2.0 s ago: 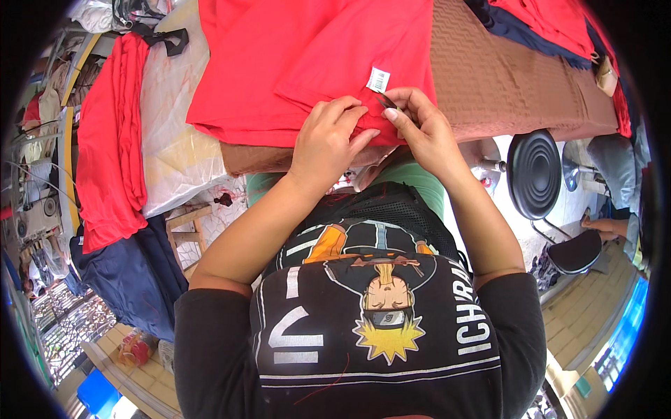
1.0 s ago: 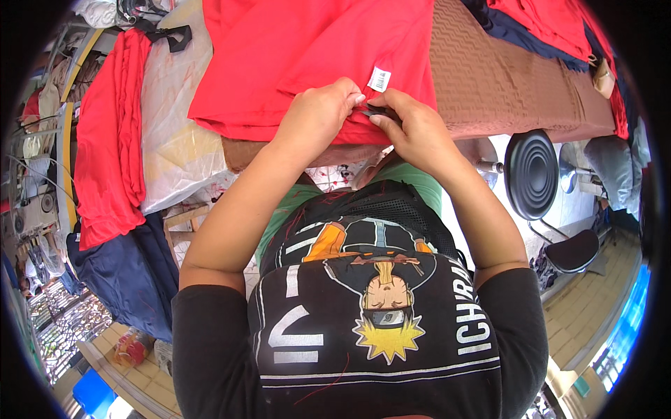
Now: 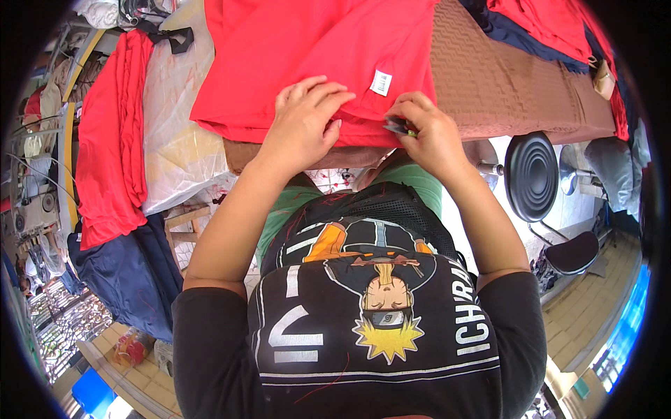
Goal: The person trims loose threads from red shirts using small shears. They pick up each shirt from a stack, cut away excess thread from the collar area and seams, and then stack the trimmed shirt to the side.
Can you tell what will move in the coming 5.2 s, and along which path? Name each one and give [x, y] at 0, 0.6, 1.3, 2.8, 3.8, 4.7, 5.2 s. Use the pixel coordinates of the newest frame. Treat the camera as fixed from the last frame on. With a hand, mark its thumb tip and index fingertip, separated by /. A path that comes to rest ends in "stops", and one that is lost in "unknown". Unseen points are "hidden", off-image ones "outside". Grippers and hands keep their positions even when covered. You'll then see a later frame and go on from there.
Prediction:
red sleeveless shirt: [317, 54] [338, 27] [342, 6] [313, 54] [325, 29] [312, 49] [312, 53]
small thread shears: [398, 126] [400, 109] [402, 114] [400, 101] [366, 112] [403, 102] [392, 111]
left hand: [338, 124]/[348, 95] [298, 174]/[299, 166] [320, 80]/[325, 67] [362, 88]/[362, 89] [354, 87]/[352, 87] [361, 95]/[358, 93] [362, 97]/[355, 92]
right hand: [397, 129]/[395, 114] [391, 109]/[394, 100] [407, 122]/[406, 105] [392, 107]/[393, 97] [371, 114]/[368, 110] [392, 100]/[397, 89] [388, 115]/[388, 105]

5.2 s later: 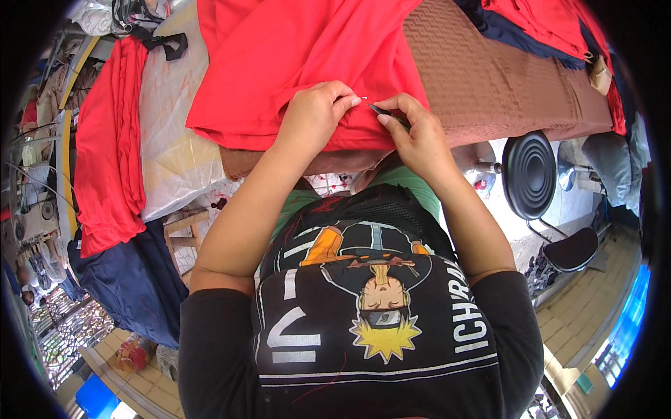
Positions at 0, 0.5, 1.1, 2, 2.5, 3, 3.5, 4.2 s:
red sleeveless shirt: [304, 58] [303, 58] [303, 57] [302, 55] [296, 49] [301, 37] outside [208, 39]
small thread shears: [386, 113] [377, 117] [370, 114] [363, 109] [394, 103] [577, 61] hidden hidden
left hand: [355, 101]/[348, 96] [354, 98]/[349, 94] [355, 99]/[350, 93] [347, 95]/[343, 101] [173, 117]/[168, 92] [129, 84]/[129, 69] unknown
right hand: [381, 118]/[381, 108] [377, 121]/[377, 115] [372, 121]/[375, 114] [370, 114]/[372, 107] [376, 104]/[385, 81] [563, 41]/[561, 20] unknown

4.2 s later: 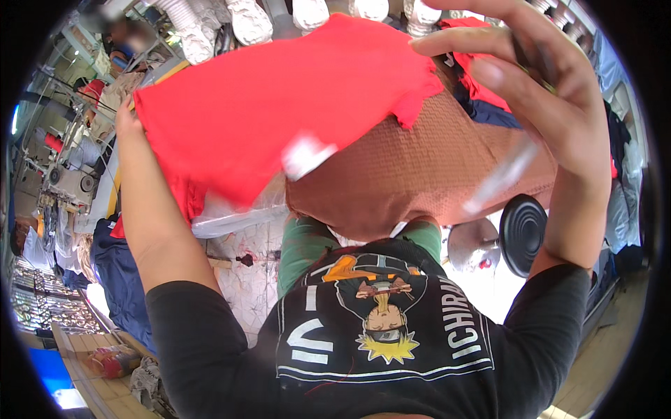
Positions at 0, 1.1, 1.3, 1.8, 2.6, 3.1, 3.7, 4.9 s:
red sleeveless shirt: [288, 105] [321, 103] [330, 118] [331, 133] [329, 135] [332, 136] [330, 139] [327, 140]
small thread shears: [535, 61] [425, 119] [421, 159] [412, 191] [409, 182] [429, 176] [409, 177] [399, 179]
left hand: [132, 87]/[141, 85] [389, 115]/[400, 100] [388, 161]/[398, 145] [384, 188]/[388, 181] [369, 185]/[383, 172] [382, 186]/[392, 179] [382, 173]/[381, 176] [386, 173]/[381, 175]
right hand: [520, 45]/[485, 11] [403, 113]/[407, 111] [400, 156]/[402, 152] [397, 195]/[400, 191] [392, 186]/[387, 184] [412, 177]/[412, 175] [402, 182]/[404, 177] [392, 183]/[393, 177]

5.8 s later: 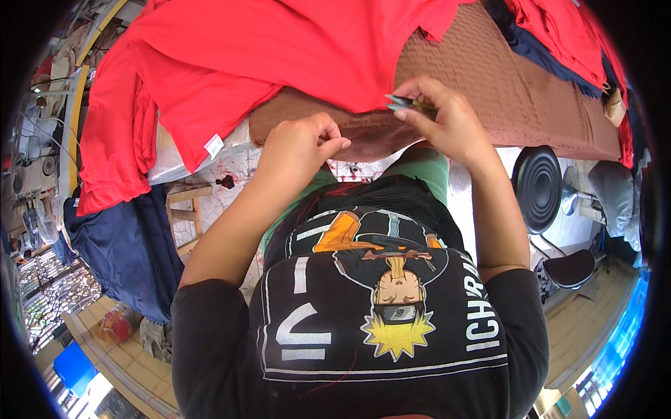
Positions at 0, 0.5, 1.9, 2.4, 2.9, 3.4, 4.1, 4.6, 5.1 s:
red sleeveless shirt: [294, 50] [290, 47] [279, 56] [283, 55] [296, 24] outside [306, 18] stops
small thread shears: [411, 105] [399, 99] [361, 118] [405, 77] [508, 72] [434, 47] [454, 69] [407, 98] [411, 85]
left hand: [343, 145]/[329, 136] [355, 119]/[342, 112] [335, 134]/[334, 126] [308, 137]/[306, 127] [371, 77]/[380, 73] [370, 71]/[376, 61] [385, 86]/[381, 58] [387, 87]/[386, 71] [370, 73]/[371, 67]
right hand: [401, 113]/[402, 94] [383, 107]/[385, 91] [364, 127]/[361, 111] [409, 84]/[409, 68] [498, 77]/[498, 61] [401, 42]/[397, 52] [413, 64]/[410, 61] [402, 96]/[398, 77] [406, 94]/[416, 80]

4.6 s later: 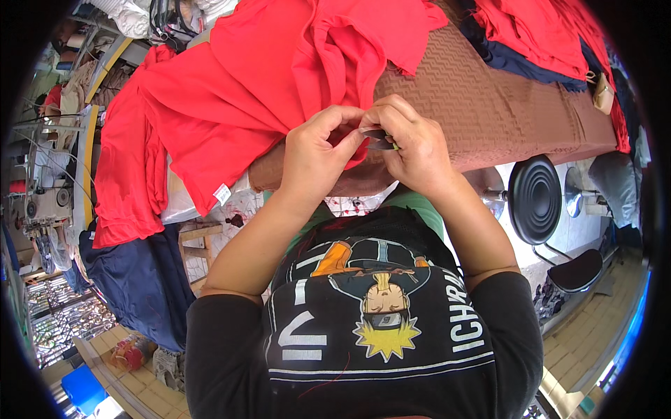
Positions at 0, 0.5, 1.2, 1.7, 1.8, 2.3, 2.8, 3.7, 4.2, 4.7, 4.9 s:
red sleeveless shirt: [288, 79] [287, 83] [294, 76] [284, 42] [279, 38] [313, 17] [313, 105] [318, 102] [318, 101] [314, 104] [310, 102]
small thread shears: [382, 139] [383, 127] [458, 81] [358, 54] [419, 25] [550, 20] [517, 110] [429, 129] [411, 134] [405, 135] [426, 128]
left hand: [364, 131]/[362, 116] [348, 120]/[349, 114] [232, 109]/[258, 101] [316, 49]/[325, 22] [326, 52]/[337, 24] outside [298, 203]/[295, 173] [384, 124]/[385, 122] [383, 113]/[384, 112] [378, 125]/[384, 121] [315, 186]/[332, 178]
right hand: [378, 138]/[370, 122] [380, 136]/[387, 122] [434, 83]/[450, 70] [341, 49]/[351, 45] [387, 12]/[395, 17] outside/[546, 0] [486, 107]/[483, 105] [415, 130]/[415, 121] [402, 138]/[405, 129] [401, 139]/[403, 130] [411, 135]/[415, 122]

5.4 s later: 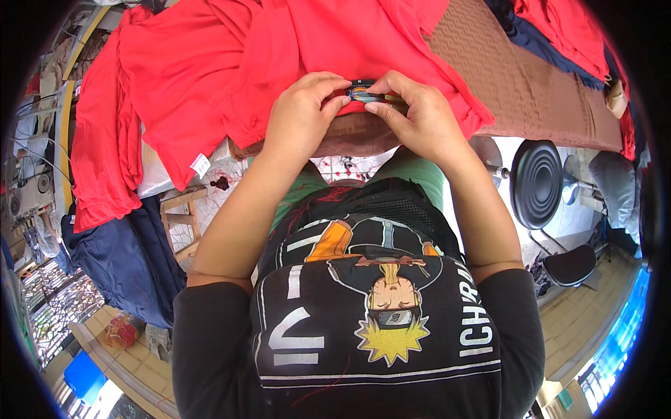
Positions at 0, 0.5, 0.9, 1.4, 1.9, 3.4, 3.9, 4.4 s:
red sleeveless shirt: [294, 58] [292, 60] [289, 60] [291, 61] [295, 56] [310, 65] [307, 71] [304, 71]
small thread shears: [375, 97] [385, 95] [370, 95] [381, 88] [436, 105] [532, 69] [426, 118] [393, 114]
left hand: [343, 98]/[346, 84] [335, 82]/[334, 82] [333, 75]/[338, 75] [322, 137]/[320, 145] [342, 118]/[343, 92] [326, 103]/[318, 94] [376, 137]/[383, 120] [348, 119]/[353, 101]
right hand: [371, 107]/[377, 93] [374, 102]/[379, 92] [362, 103]/[367, 90] [378, 99]/[384, 86] [440, 110]/[433, 95] [522, 53]/[526, 47] [408, 122]/[401, 114] [377, 117]/[374, 101]

